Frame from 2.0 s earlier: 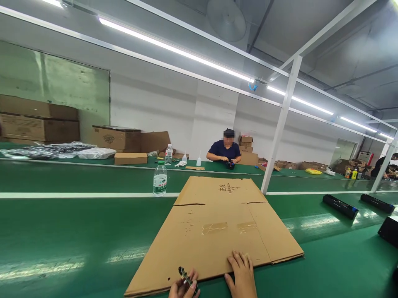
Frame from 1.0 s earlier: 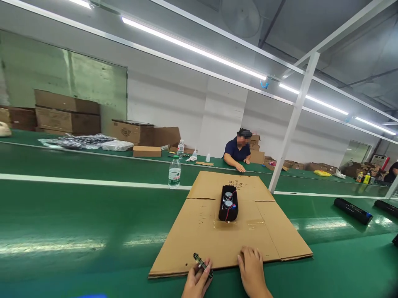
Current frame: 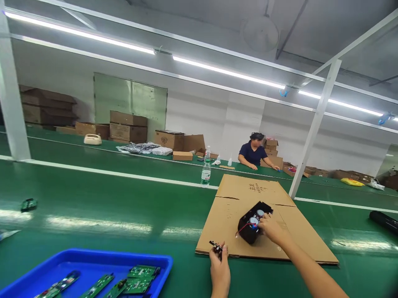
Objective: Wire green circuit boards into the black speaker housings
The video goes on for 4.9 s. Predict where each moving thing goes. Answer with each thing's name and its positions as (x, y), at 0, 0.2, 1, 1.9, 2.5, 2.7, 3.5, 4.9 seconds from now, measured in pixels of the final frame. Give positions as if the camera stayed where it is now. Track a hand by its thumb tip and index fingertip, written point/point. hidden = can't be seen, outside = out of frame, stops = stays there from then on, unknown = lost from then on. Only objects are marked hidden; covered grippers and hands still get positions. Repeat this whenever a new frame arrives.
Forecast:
green circuit board: (216, 248) (219, 248) (240, 244) (245, 259) (251, 262) (251, 264) outside (267, 282)
black speaker housing: (254, 222) (275, 262) (286, 292) (286, 292) (286, 292) (286, 292) (281, 295) (285, 290)
right hand: (261, 230)/(259, 231) (262, 278)/(263, 276) unknown

